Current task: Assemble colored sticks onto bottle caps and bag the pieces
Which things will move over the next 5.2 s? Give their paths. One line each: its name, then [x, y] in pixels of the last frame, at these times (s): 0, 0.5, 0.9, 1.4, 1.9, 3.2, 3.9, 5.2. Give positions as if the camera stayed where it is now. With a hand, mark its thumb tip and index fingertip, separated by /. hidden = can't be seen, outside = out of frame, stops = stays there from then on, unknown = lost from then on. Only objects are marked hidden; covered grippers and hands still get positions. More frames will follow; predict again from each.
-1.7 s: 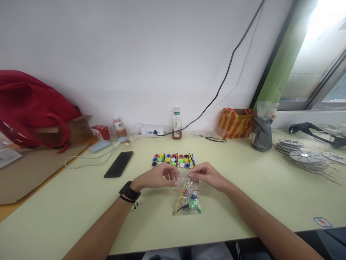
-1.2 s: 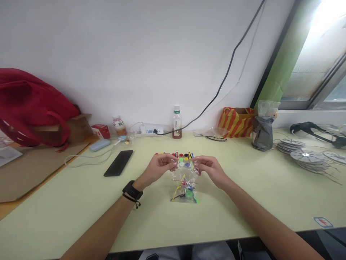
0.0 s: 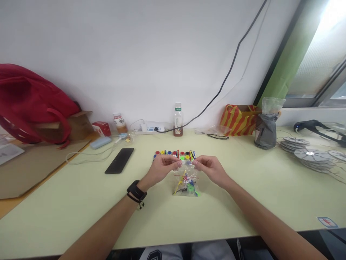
left hand: [183, 164]/[182, 164] [183, 163]/[183, 164] [181, 164]/[182, 161] [178, 161]/[180, 159] [180, 162]/[180, 157] [179, 162]/[179, 161] [180, 163]/[181, 163] [181, 167]/[180, 165]
right hand: [193, 163]/[192, 166] [191, 164]/[190, 164] [192, 164]/[192, 163] [196, 163]/[193, 160] [194, 162]/[191, 159] [194, 161]/[193, 162] [192, 165]/[189, 162] [195, 166]/[189, 163]

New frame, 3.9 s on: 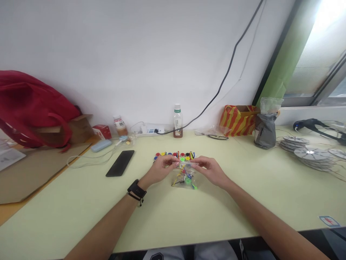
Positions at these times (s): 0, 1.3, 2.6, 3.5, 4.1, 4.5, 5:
clear plastic bag of colored pieces: [185, 176] [185, 178] [190, 188] [230, 143] [231, 146] stops
white bottle cap: hidden hidden [183, 164] [183, 164] [183, 164] [184, 167] [187, 174]
left hand: [180, 164]/[181, 164] [182, 168]/[181, 166] [186, 178]/[178, 180] [178, 165]/[181, 161] [181, 170]/[185, 163] [184, 170]/[186, 168] [189, 177]/[189, 176]
right hand: [192, 166]/[190, 163] [195, 167]/[189, 164] [196, 178]/[199, 183] [225, 150]/[227, 151] [201, 163]/[197, 160] [201, 160]/[195, 157] [198, 158]/[198, 159]

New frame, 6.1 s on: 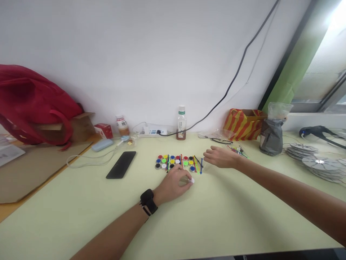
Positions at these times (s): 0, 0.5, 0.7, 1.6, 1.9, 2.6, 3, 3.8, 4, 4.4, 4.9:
white bottle cap: [192, 181] [188, 174] [189, 173] [192, 177] [193, 180] [195, 174] stops
white plastic stick: [204, 162] [196, 162] [191, 174] [191, 178] [195, 180] [198, 181] [197, 178] [196, 178] [197, 179] stops
left hand: [192, 183]/[192, 181] [193, 177]/[190, 175] [192, 177]/[189, 172] [194, 182]/[195, 175] [196, 183]/[195, 180] [196, 180]/[194, 173] [195, 177]/[193, 171] stops
right hand: [210, 159]/[210, 163] [204, 167]/[203, 169] [198, 175]/[197, 178] [199, 178]/[198, 181] [200, 176]/[198, 174] [205, 171]/[200, 161] [202, 173]/[203, 180] [203, 172]/[198, 173] [202, 175]/[195, 171] [202, 176]/[198, 162] [198, 177]/[201, 182]

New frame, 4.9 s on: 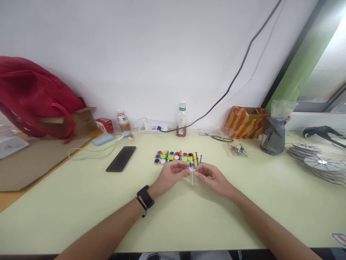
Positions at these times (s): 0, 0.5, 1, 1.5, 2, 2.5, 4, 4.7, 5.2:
white bottle cap: [191, 170] [192, 172] [193, 174] [212, 160] [215, 157] [217, 155] stops
white plastic stick: [192, 176] [192, 175] [193, 171] [209, 157] [213, 155] [218, 155] stops
blue bottle cap: [191, 165] [191, 165] [191, 165] [191, 165] [191, 174] [189, 177] [189, 173] [194, 176] [192, 170]
blue plastic stick: [201, 159] [201, 159] [201, 159] [201, 159] [201, 159] [201, 159] [191, 175] [195, 181] [195, 176]
left hand: [191, 172]/[191, 166] [192, 174]/[192, 169] [193, 174]/[189, 174] [189, 176]/[193, 169] [191, 178]/[196, 175] [190, 181]/[191, 177] [192, 177]/[194, 173] [195, 180]/[197, 176] [193, 175]/[191, 169]
right hand: [195, 172]/[198, 177] [195, 173]/[195, 176] [194, 176]/[192, 173] [213, 163]/[212, 166] [217, 158]/[216, 161] [206, 167]/[201, 165] [198, 170]/[195, 168] [200, 167]/[196, 162] [203, 167]/[200, 173]

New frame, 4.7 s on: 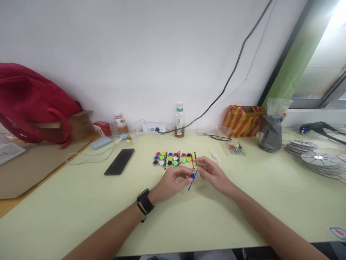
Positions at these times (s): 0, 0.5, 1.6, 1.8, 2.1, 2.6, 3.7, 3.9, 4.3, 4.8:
blue bottle cap: [192, 176] [190, 171] [190, 171] [189, 170] [190, 172] [193, 174] hidden hidden [212, 157] [212, 157]
blue plastic stick: [192, 181] [193, 177] [192, 178] [191, 177] [191, 177] [193, 176] [208, 154] [208, 152] [212, 155] [212, 155]
green bottle cap: [183, 160] [183, 160] [183, 160] [183, 160] [183, 160] [183, 160] [183, 161] [186, 168] [187, 175] [187, 173]
green plastic stick: [195, 162] [195, 162] [195, 162] [195, 162] [195, 162] [195, 162] [195, 162] [195, 162] [196, 165] [198, 177]
left hand: [194, 181]/[196, 176] [191, 175]/[190, 170] [191, 175]/[190, 169] [190, 174]/[188, 169] [191, 176]/[190, 170] [194, 181]/[193, 173] [187, 176]/[190, 162] [187, 175]/[193, 168] [188, 178]/[191, 175] [189, 176]/[190, 172]
right hand: [198, 167]/[194, 163] [200, 167]/[199, 173] [198, 171]/[194, 165] [199, 168]/[203, 184] [195, 172]/[195, 176] [195, 173]/[196, 175] [213, 157]/[211, 161] [206, 160]/[203, 159] [199, 169]/[193, 166] [199, 171]/[197, 173]

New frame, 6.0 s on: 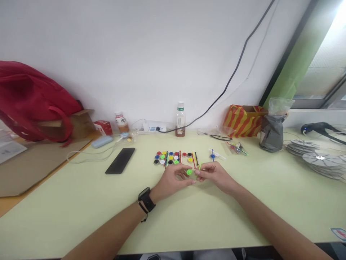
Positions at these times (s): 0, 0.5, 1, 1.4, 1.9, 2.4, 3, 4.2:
green bottle cap: [189, 173] [190, 174] [189, 171] [192, 172] [193, 175] [191, 169] [192, 172] [207, 166]
green plastic stick: [199, 169] [197, 169] [189, 172] [191, 174] [192, 178] [193, 177] [195, 177] [206, 166]
left hand: [196, 182]/[194, 170] [197, 181]/[198, 173] [192, 174]/[195, 169] [192, 176]/[195, 171] [194, 179]/[196, 175] [191, 172]/[190, 167] [193, 177]/[190, 170] [187, 169]/[188, 167]
right hand: [197, 174]/[197, 177] [195, 177]/[195, 174] [195, 173]/[193, 175] [197, 169]/[196, 168] [198, 168]/[195, 165] [203, 166]/[202, 150] [195, 170]/[196, 175] [212, 167]/[212, 172]

